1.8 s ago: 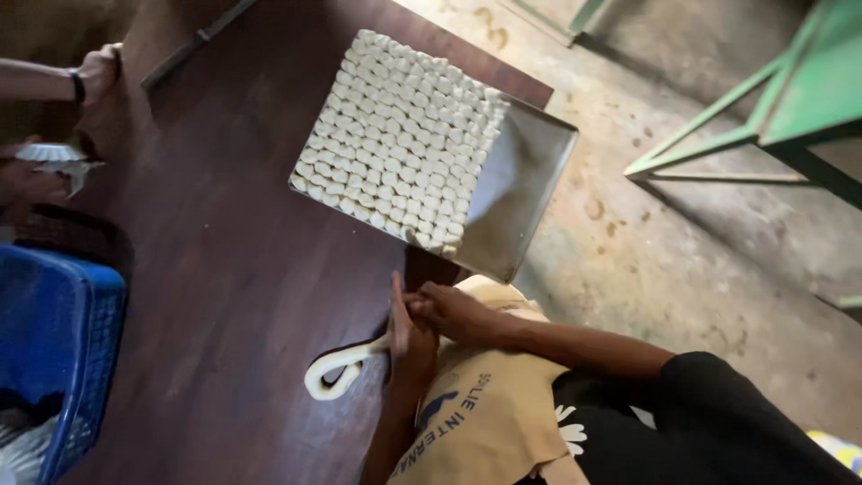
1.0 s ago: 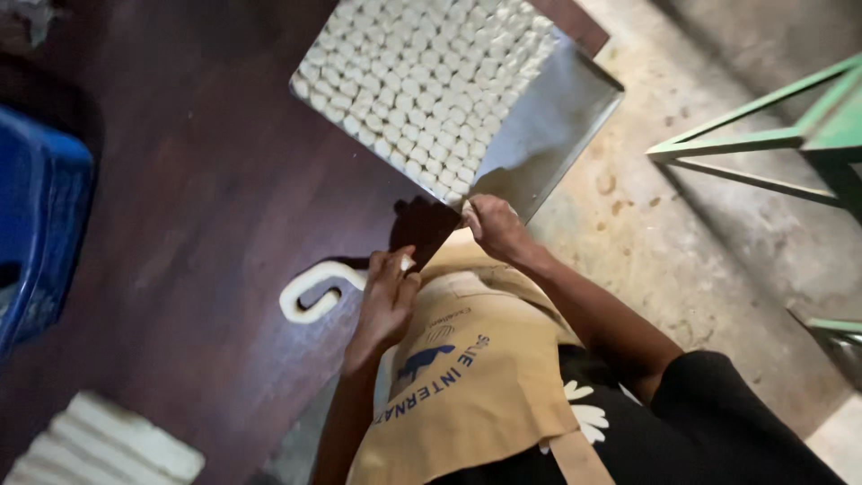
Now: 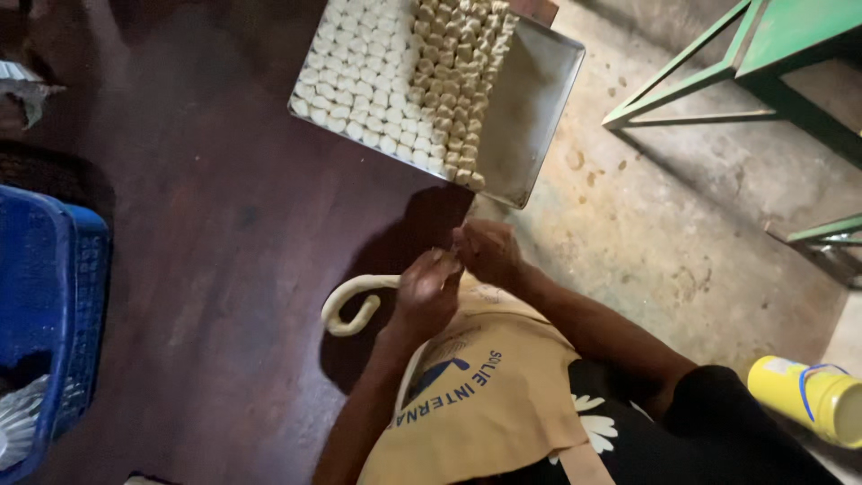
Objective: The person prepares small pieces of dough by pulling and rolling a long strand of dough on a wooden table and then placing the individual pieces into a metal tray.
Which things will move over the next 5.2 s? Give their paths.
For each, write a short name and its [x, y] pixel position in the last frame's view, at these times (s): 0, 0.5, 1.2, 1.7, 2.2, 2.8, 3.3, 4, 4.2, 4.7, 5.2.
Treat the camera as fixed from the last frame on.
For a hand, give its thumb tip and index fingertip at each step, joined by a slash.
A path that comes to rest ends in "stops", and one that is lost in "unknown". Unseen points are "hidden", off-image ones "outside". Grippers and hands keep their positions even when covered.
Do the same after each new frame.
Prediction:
long dough strand: [353, 290] [383, 291] [369, 303] [380, 287] [378, 290] [363, 304] [371, 276] [386, 271] [375, 282] [381, 285] [385, 257]
left hand: [465, 268]/[466, 277] [464, 248]/[462, 221] [455, 260]/[436, 233] [455, 245]/[449, 228] [449, 254]/[415, 216] [436, 273]/[435, 271] [374, 260]/[370, 260] [460, 210]/[449, 195] [447, 225]/[447, 214] [454, 243]/[453, 236] [446, 239]/[438, 212]
right hand: [451, 224]/[468, 231] [473, 175]/[475, 175] [438, 237]/[446, 244] [495, 159]/[491, 155] [486, 153]/[495, 141] [420, 247]/[438, 258] [489, 140]/[486, 145] [465, 199]/[457, 204] [442, 200]/[435, 197] [435, 207]/[455, 224] [498, 126]/[494, 135]

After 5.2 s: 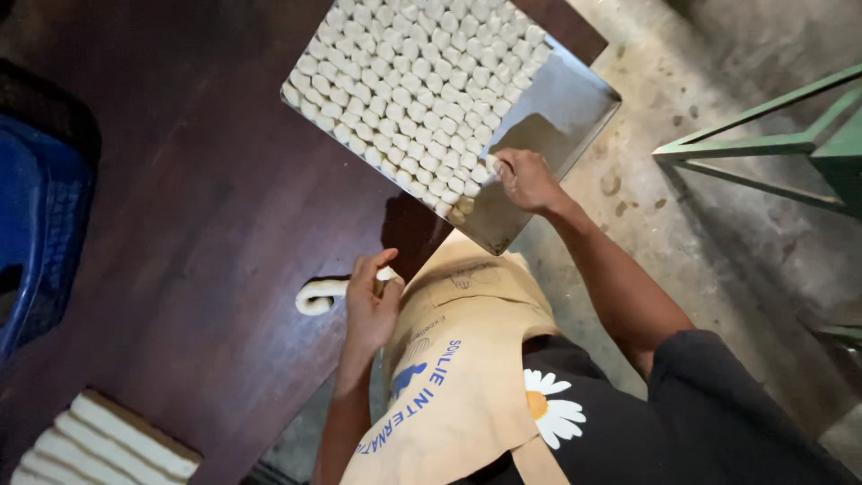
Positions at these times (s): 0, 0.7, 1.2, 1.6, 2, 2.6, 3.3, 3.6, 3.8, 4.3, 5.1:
long dough strand: [327, 290] [324, 302] [304, 312] [334, 305] [340, 284] [329, 296] [341, 302] [336, 279] [296, 272] [318, 270] [313, 280]
small dough piece: hidden hidden hidden hidden hidden hidden hidden [525, 142] [521, 141] [494, 148] hidden
left hand: [397, 285]/[397, 256] [399, 276]/[385, 240] [369, 302]/[370, 297] [413, 291]/[418, 285] [408, 281]/[407, 252] [406, 265]/[386, 230] [407, 264]/[411, 265] [303, 273]/[307, 256] [235, 293]/[247, 289] [394, 263]/[391, 243] [390, 286]/[387, 272]
right hand: [502, 170]/[496, 177] [426, 233]/[442, 201] [366, 262]/[385, 273] [446, 210]/[453, 182] [500, 156]/[500, 167] [393, 251]/[397, 252] [399, 225]/[412, 239] [520, 140]/[538, 154] [523, 139]/[523, 145] [493, 147]/[500, 145] [382, 246]/[394, 249]

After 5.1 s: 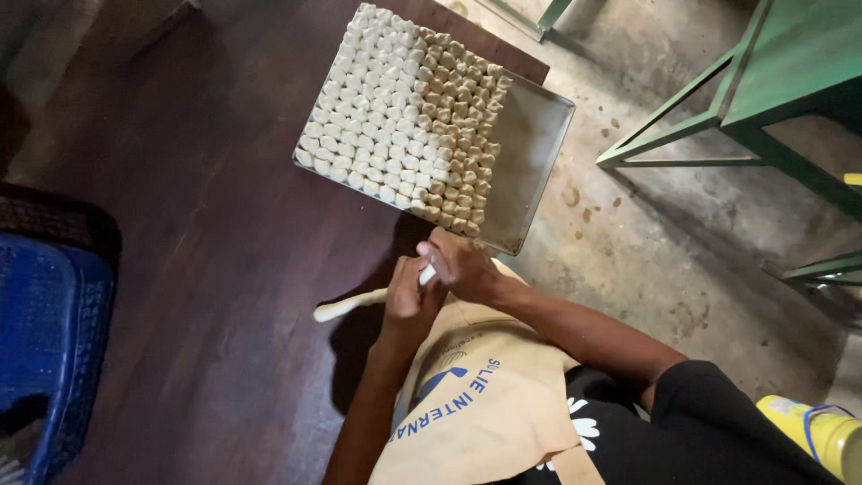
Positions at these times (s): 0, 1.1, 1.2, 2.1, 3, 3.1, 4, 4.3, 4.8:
long dough strand: [366, 299] [409, 260] [415, 262] [415, 267] [381, 278] [383, 292] [397, 282] [409, 281] [500, 197]
left hand: [445, 278]/[433, 272] [455, 245]/[459, 222] [459, 244]/[458, 211] [474, 243]/[472, 246] [418, 258]/[425, 263] [436, 270]/[415, 235] [448, 251]/[446, 255] [455, 259]/[458, 254] [497, 204]/[493, 193]
right hand: [423, 250]/[431, 254] [487, 140]/[495, 132] [491, 158]/[492, 157] [465, 204]/[478, 223] [483, 137]/[494, 127] [493, 142]/[496, 139] [438, 230]/[451, 246] [441, 226]/[461, 240] [497, 164]/[507, 179]

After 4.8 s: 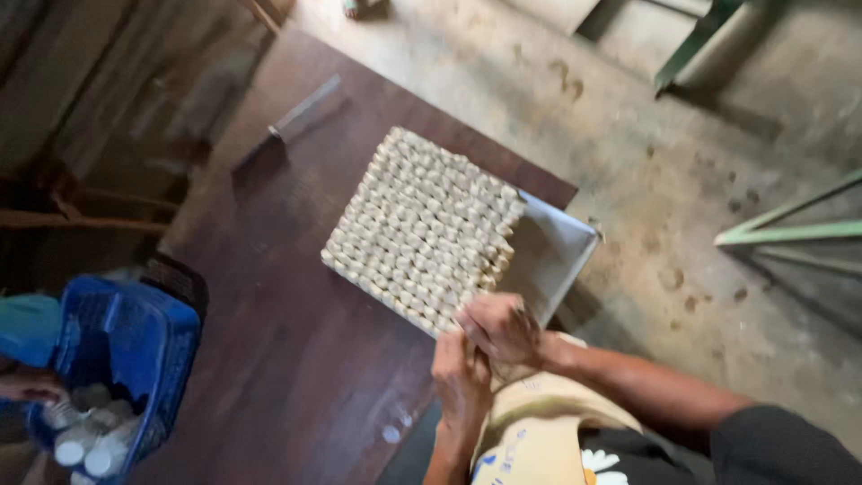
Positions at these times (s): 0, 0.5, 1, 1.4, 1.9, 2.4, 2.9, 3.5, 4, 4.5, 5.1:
long dough strand: [467, 345] [484, 360] [344, 462] [379, 399] [411, 394] [410, 395] [499, 365] [382, 465] [403, 394] [406, 369] [443, 371]
small dough piece: hidden hidden hidden hidden hidden hidden [592, 243] [514, 229] hidden hidden hidden
left hand: [470, 345]/[467, 335] [465, 383]/[473, 376] [339, 433]/[351, 442] [375, 406]/[381, 391] [446, 410]/[442, 398] [462, 410]/[453, 375] [505, 371]/[514, 379] [361, 430]/[361, 426] [419, 394]/[381, 350] [410, 382]/[415, 384] [450, 376]/[450, 364]
right hand: [460, 318]/[477, 329] [502, 267]/[525, 237] [511, 244]/[520, 250] [496, 243]/[509, 249] [455, 382]/[457, 382] [457, 371]/[463, 376] [574, 268]/[595, 242] [511, 227]/[517, 230] [468, 322]/[462, 317] [397, 362]/[415, 362] [434, 344]/[450, 362]

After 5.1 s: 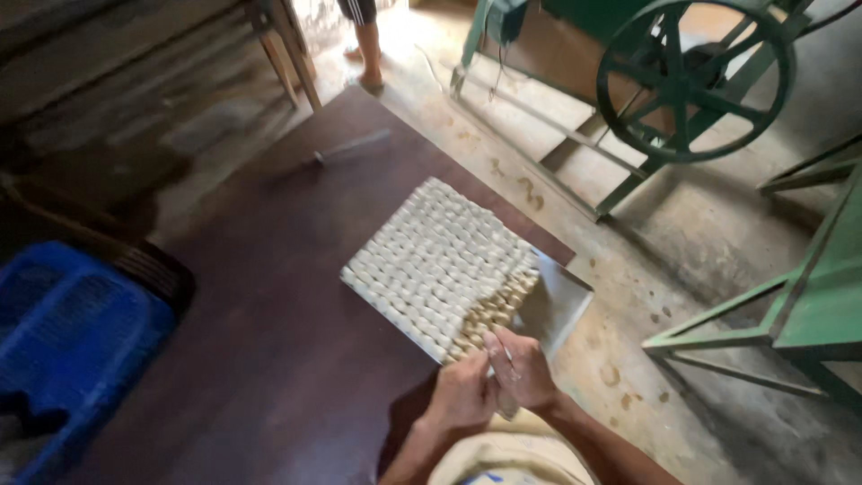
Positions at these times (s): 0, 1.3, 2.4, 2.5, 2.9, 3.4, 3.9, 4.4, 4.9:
long dough strand: [490, 369] [493, 379] [495, 354] [466, 368] [460, 403] [481, 403] [473, 461] [502, 453] outside
small dough piece: hidden hidden [559, 264] [539, 260] stops
left hand: [494, 376]/[493, 366] [501, 387]/[471, 334] [511, 350]/[513, 351] [482, 363]/[486, 365] [475, 394]/[464, 383] [490, 406]/[459, 358] [478, 471]/[474, 466] [506, 464]/[505, 463] outside
right hand: [490, 336]/[500, 358] [498, 370]/[488, 360] [556, 272]/[561, 277] [540, 262]/[542, 272] [527, 256]/[534, 258] [484, 398]/[477, 387] [475, 442]/[478, 443] [502, 414]/[517, 417] [481, 393]/[482, 395]

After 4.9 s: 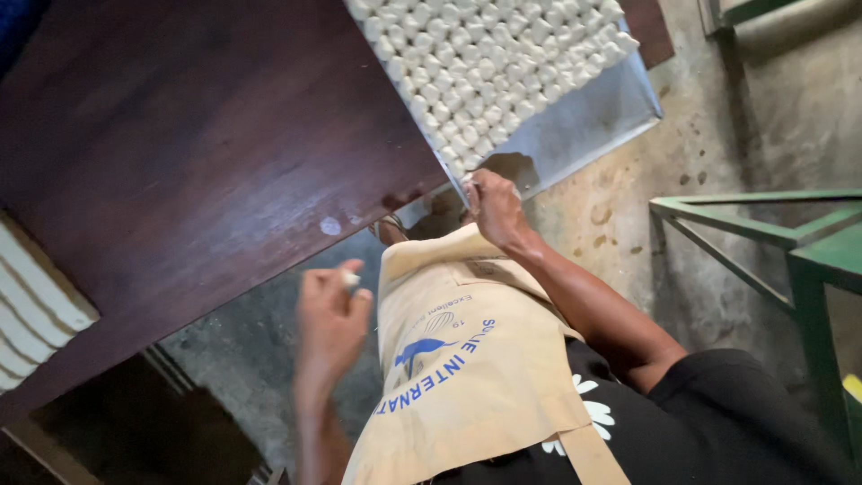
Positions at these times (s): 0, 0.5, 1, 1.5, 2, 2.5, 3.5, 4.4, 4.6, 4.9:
long dough strand: [350, 280] [379, 260] [433, 263] [473, 332] [389, 276] [404, 258] [461, 283] [381, 246] [397, 239] [448, 221]
small dough piece: [469, 179] [449, 186] [449, 186] [449, 186] [449, 186] hidden hidden hidden hidden hidden
small dough piece: hidden hidden hidden [518, 179] [474, 172] hidden hidden hidden hidden hidden
left hand: [362, 296]/[359, 266] [380, 273]/[360, 206] [438, 277]/[432, 266] [487, 321]/[506, 316] [391, 286]/[393, 250] [418, 273]/[420, 246] [466, 307]/[471, 288] [390, 254]/[372, 198] [406, 251]/[408, 233] [456, 230]/[449, 227]
right hand: [465, 191]/[467, 194] [408, 240]/[416, 223] [438, 245]/[440, 253] [482, 197]/[520, 175] [464, 176]/[478, 160] [416, 249]/[411, 246] [500, 182]/[510, 182] [408, 223]/[392, 220] [395, 234]/[398, 221] [453, 194]/[464, 215]

